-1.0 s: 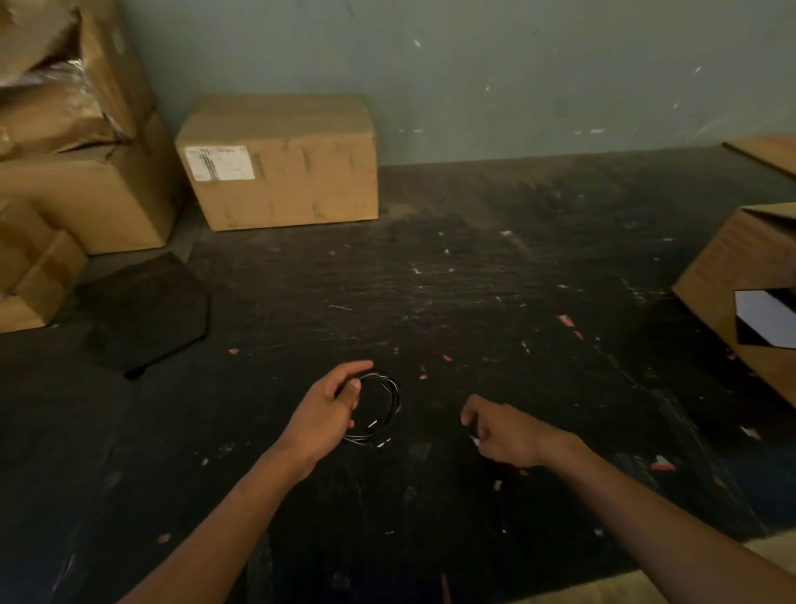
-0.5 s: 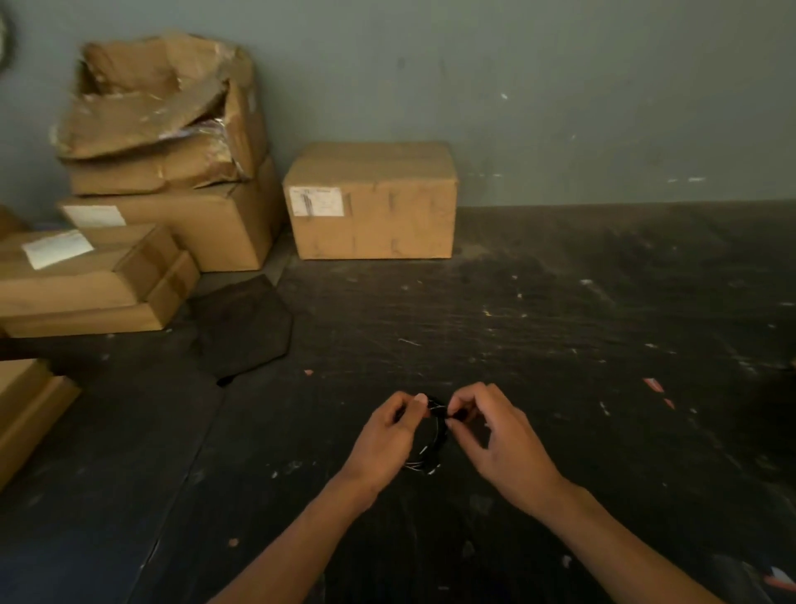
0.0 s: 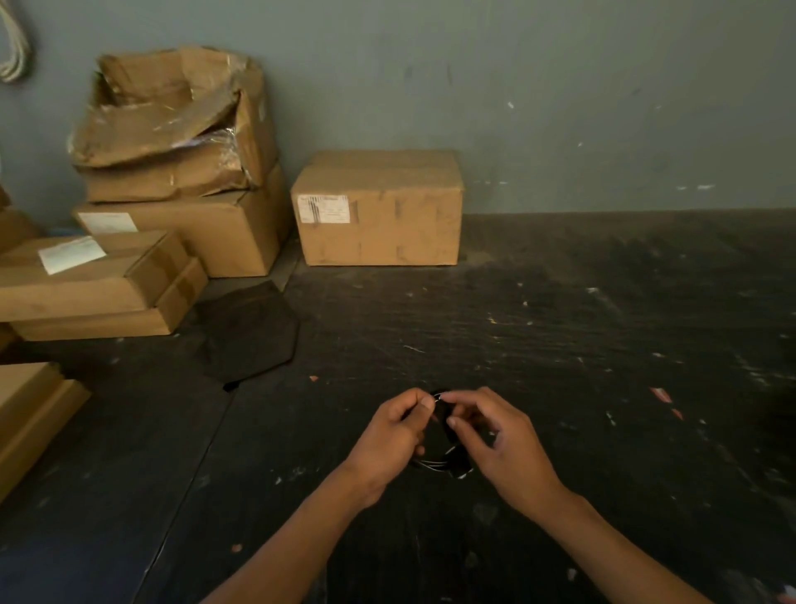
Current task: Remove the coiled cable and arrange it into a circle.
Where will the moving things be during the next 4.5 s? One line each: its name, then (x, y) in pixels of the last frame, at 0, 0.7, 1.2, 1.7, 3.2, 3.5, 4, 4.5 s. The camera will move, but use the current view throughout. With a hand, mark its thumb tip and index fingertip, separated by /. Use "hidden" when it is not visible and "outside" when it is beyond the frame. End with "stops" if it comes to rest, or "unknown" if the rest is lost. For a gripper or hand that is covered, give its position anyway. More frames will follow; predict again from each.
coiled black cable: (440, 433) (419, 423) (424, 418) (428, 414) (429, 431) (432, 434) (431, 440) (422, 454)
left hand: (429, 400)/(446, 418) (407, 389)/(423, 402) (414, 396)/(425, 410) (417, 395)/(420, 368) (426, 424)/(420, 398) (426, 435)/(424, 408) (418, 431)/(410, 396) (401, 448)/(401, 428)
right hand: (452, 422)/(440, 396) (454, 425)/(441, 424) (439, 413)/(431, 435) (445, 436)/(436, 432) (437, 427)/(427, 409) (441, 425)/(440, 399) (461, 415)/(459, 414) (452, 442)/(440, 432)

